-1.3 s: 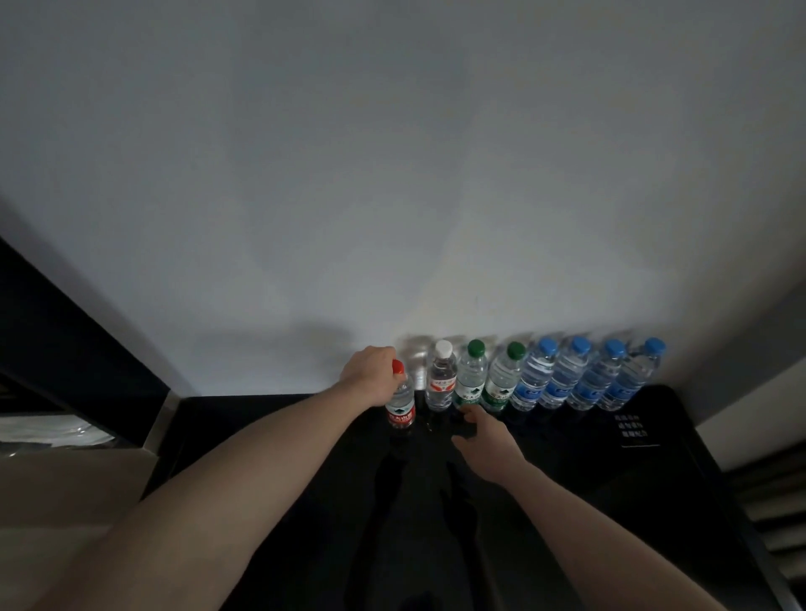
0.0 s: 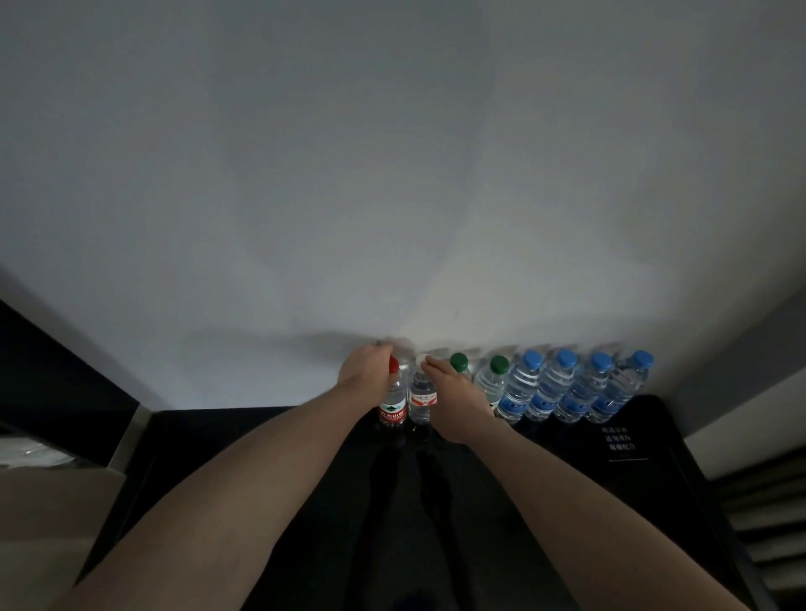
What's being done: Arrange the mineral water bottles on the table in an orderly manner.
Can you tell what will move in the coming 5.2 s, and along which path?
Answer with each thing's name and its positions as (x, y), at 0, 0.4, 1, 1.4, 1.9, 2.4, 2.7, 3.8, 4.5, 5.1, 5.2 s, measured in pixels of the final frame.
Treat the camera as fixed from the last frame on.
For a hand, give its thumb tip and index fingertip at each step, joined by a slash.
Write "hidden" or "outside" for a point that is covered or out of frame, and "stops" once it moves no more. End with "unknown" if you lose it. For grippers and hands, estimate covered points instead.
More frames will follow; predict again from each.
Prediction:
small blue-capped water bottle: hidden hidden (186, 531) (185, 531) (200, 531) (229, 530) (270, 498) (356, 398) stops
left hand: (388, 367)/(385, 359) (386, 385)/(384, 357) (162, 571)/(163, 531) (180, 515)/(183, 485) (189, 520)/(187, 495) (225, 506)/(217, 500) (267, 473)/(262, 467) (354, 380)/(355, 368) (357, 375)/(359, 359) (354, 373)/(358, 355) (361, 369)/(368, 345)
right hand: (447, 412)/(421, 362) (442, 412)/(421, 362) (285, 555)/(280, 500) (245, 597)/(257, 532) outside/(288, 542) (368, 568)/(367, 509) (425, 496)/(418, 445) (416, 392)/(390, 349) (414, 393)/(389, 348) (411, 394)/(389, 348) (431, 376)/(416, 328)

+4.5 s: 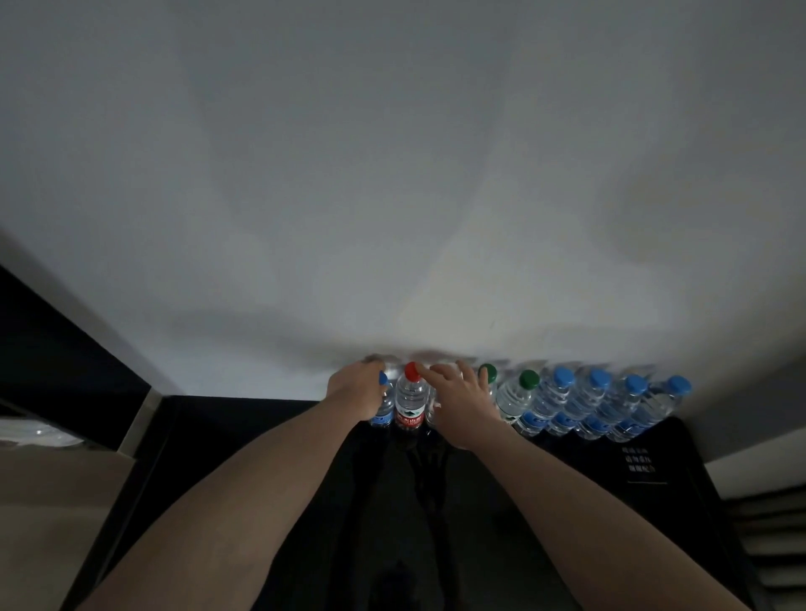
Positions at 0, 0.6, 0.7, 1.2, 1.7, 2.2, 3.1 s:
left hand: (381, 380)/(382, 363) (379, 378)/(382, 359) (386, 375)/(394, 350) (387, 377)/(388, 360) (380, 379)/(384, 368) (381, 379)/(386, 374) (401, 417)/(426, 366)
right hand: (441, 405)/(418, 356) (438, 405)/(418, 355) (462, 389)/(450, 338) (658, 400)/(657, 369) (660, 390)/(669, 385) (661, 392)/(673, 383) (590, 423)/(573, 377)

